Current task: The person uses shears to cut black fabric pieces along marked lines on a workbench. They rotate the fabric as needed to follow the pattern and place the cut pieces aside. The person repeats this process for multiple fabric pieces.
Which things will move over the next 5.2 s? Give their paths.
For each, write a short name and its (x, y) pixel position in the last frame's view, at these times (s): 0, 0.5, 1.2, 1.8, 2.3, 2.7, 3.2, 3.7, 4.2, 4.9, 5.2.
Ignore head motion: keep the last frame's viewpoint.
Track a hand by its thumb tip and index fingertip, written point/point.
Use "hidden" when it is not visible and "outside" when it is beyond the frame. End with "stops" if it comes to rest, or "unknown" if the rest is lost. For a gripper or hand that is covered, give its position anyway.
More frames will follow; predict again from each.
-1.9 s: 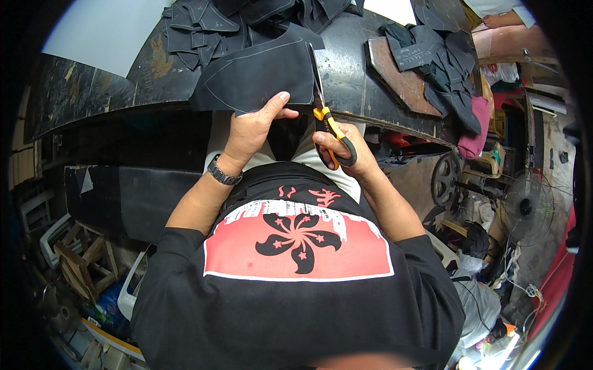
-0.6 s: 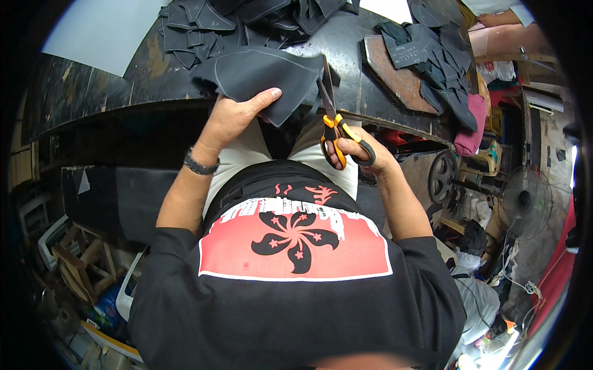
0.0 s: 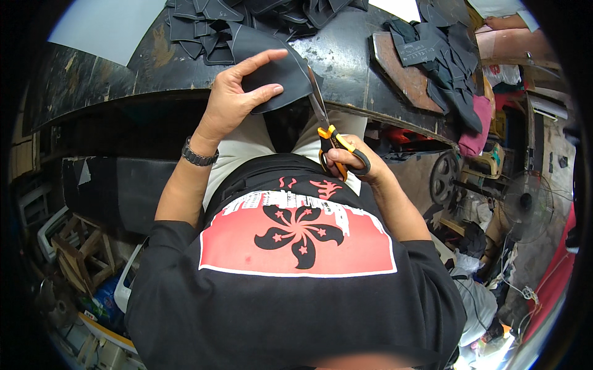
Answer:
yellow and black handled shears: (327, 128) (325, 128) (326, 127) (326, 128) (326, 131) (325, 133) (323, 121) (321, 127) (316, 118) stops
black fabric piece with marked outline: (271, 68) (274, 65) (273, 64) (273, 64) (273, 62) (276, 65) (279, 69) (275, 70) (278, 75) (284, 79) (283, 80)
left hand: (280, 93)/(280, 50) (278, 95)/(271, 41) (279, 93)/(271, 40) stops
right hand: (327, 153)/(332, 163) (326, 155)/(327, 161) (324, 154)/(327, 159) (324, 155)/(327, 162) (322, 160)/(331, 165) (320, 161)/(330, 170) (320, 146)/(327, 156) (315, 154)/(327, 161) (311, 144)/(320, 155) (310, 137)/(317, 150) (305, 139)/(315, 150)

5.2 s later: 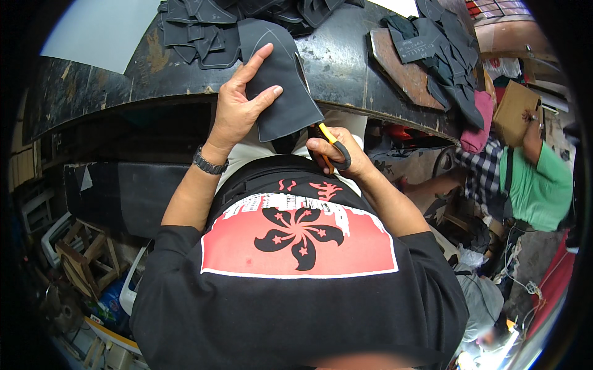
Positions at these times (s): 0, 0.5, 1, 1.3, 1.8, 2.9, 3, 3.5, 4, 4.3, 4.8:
yellow and black handled shears: (316, 117) (316, 121) (318, 120) (318, 113) (315, 111) (316, 104) (316, 103) (315, 108) (325, 102) (327, 103) (331, 101)
black fabric piece with marked outline: (280, 81) (284, 83) (286, 80) (283, 90) (284, 93) (284, 95) (284, 94) (278, 96) (269, 86) (311, 95) (286, 105)
left hand: (281, 90)/(272, 49) (285, 89)/(273, 49) (283, 81)/(279, 51) (282, 96)/(289, 62) (285, 100)/(289, 62) (284, 101)/(294, 64) (284, 101)/(293, 63) (279, 102)/(293, 69) (245, 76)/(270, 48) (285, 86)/(303, 70) (270, 112)/(298, 103)
right hand: (305, 141)/(315, 151) (299, 143)/(308, 154) (309, 144)/(315, 155) (323, 135)/(320, 151) (309, 135)/(312, 146) (307, 128)/(316, 142) (308, 126)/(316, 140) (308, 132)/(318, 148) (311, 124)/(315, 141) (314, 124)/(316, 139) (317, 120)/(314, 136)

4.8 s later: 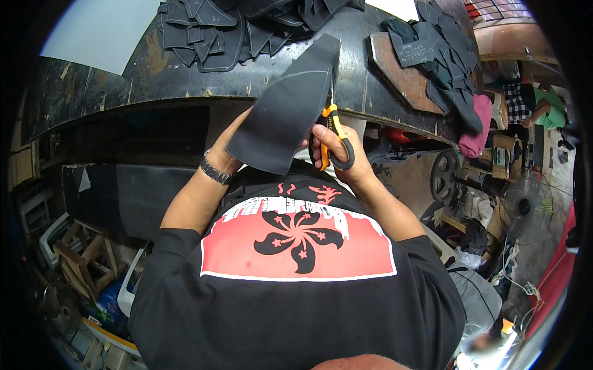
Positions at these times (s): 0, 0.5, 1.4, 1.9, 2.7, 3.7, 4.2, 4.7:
yellow and black handled shears: (331, 105) (312, 115) (305, 119) (303, 116) (305, 115) (305, 111) (314, 104) (401, 72)
black fabric piece with marked outline: (285, 109) (245, 80) (236, 73) (235, 74) (238, 77) (247, 78) (233, 66) (191, 22)
left hand: (269, 116)/(298, 107) (275, 77)/(287, 76) (260, 75)/(276, 72) (259, 78)/(269, 75) (259, 98)/(275, 78) (274, 81)/(276, 85) (263, 68)/(259, 60) (200, 47)/(166, 23)
right hand: (316, 124)/(313, 140) (302, 145)/(306, 150) (298, 150)/(311, 157) (296, 147)/(309, 151) (299, 148)/(312, 152) (297, 140)/(309, 148) (300, 135)/(309, 141) (368, 85)/(371, 86)

